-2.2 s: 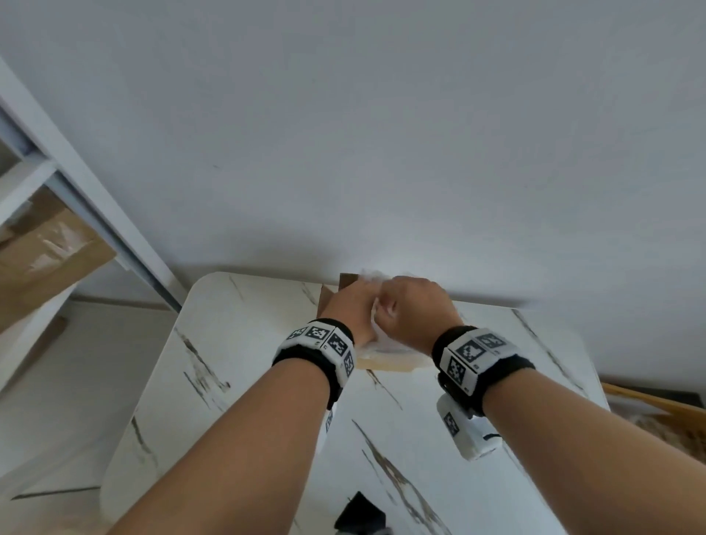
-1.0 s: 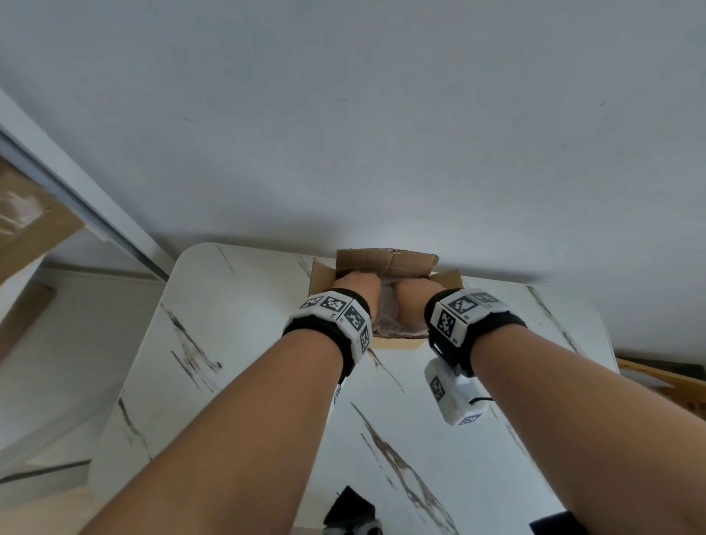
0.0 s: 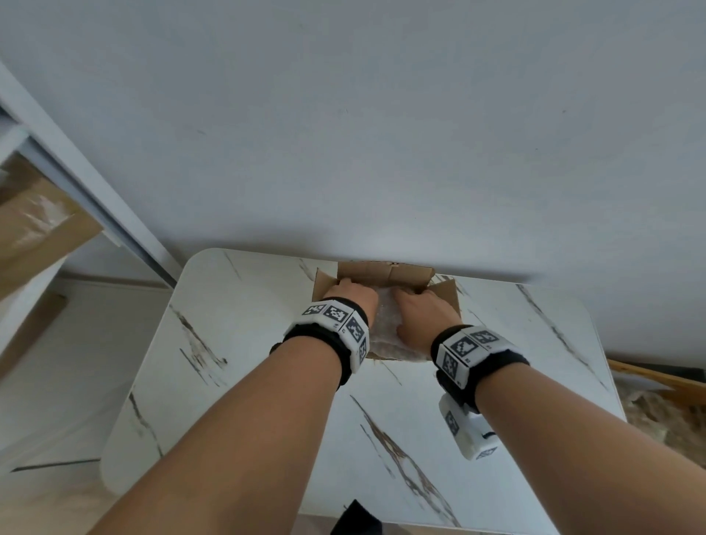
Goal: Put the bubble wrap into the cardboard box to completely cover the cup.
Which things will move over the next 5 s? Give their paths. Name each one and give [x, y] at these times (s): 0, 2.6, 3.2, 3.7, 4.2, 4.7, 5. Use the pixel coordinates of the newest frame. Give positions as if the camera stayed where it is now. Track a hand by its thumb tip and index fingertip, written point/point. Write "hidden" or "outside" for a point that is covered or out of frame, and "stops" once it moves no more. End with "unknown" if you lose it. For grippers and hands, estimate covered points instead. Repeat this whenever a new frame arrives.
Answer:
clear bubble wrap: [386, 321] [385, 322] [388, 336] stops
left hand: [359, 312]/[361, 302] [353, 337]/[354, 334] [367, 302]/[370, 298] [364, 309]/[363, 313] [362, 323]/[361, 315] [367, 317]/[362, 316] [365, 310]/[362, 311]
right hand: [401, 317]/[395, 297] [407, 329]/[407, 328] [395, 315]/[387, 305] [392, 322]/[390, 322] [379, 332]/[385, 320] [403, 333]/[399, 322] [397, 320]/[395, 320]

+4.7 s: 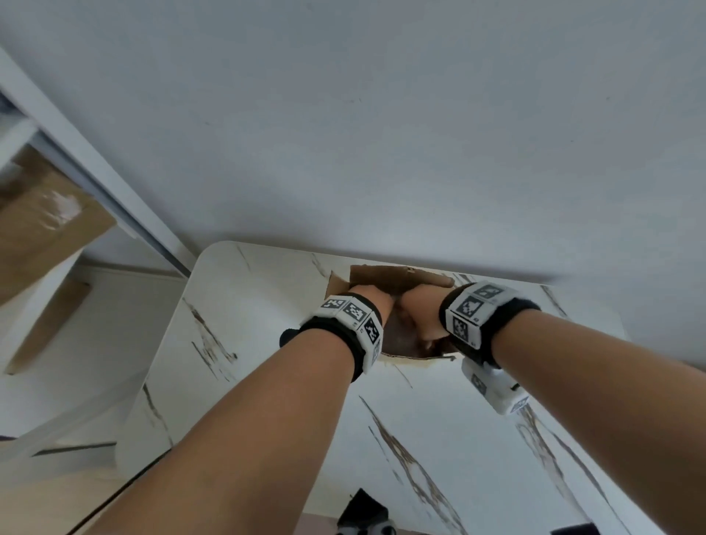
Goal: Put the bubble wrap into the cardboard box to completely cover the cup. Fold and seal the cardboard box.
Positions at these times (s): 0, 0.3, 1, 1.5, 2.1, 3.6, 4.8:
small cardboard box: [397, 314] [397, 314] [397, 323] [403, 320] [398, 324] [399, 332] [399, 333]
left hand: [378, 318]/[373, 315] [376, 310]/[373, 310] [365, 320]/[372, 298] [368, 324]/[366, 314] [353, 301]/[355, 308] [387, 367]/[377, 320] [365, 339]/[371, 289]
right hand: [415, 336]/[412, 324] [410, 322]/[408, 321] [426, 331]/[427, 321] [422, 317]/[417, 320] [441, 306]/[429, 298] [440, 326]/[431, 333] [436, 342]/[432, 291]

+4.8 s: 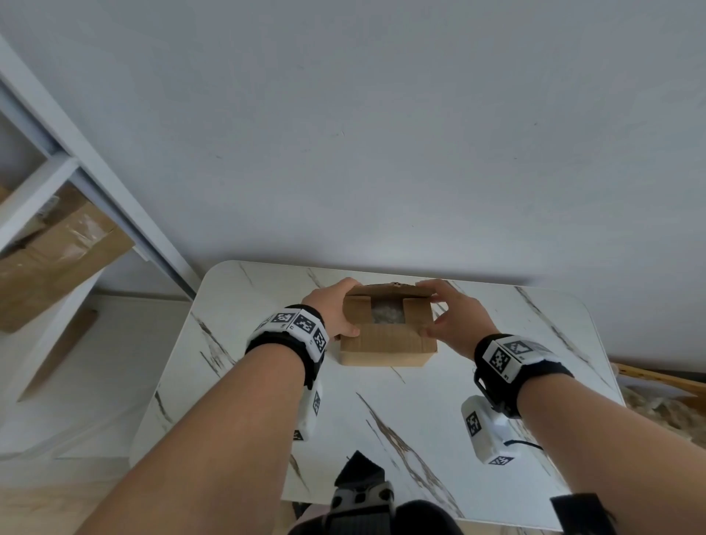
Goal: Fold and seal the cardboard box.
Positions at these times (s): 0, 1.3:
small cardboard box: [387, 325] [401, 285]
left hand: [358, 334]/[362, 291] [384, 284]/[387, 257]
right hand: [420, 333]/[414, 289] [435, 281]/[426, 278]

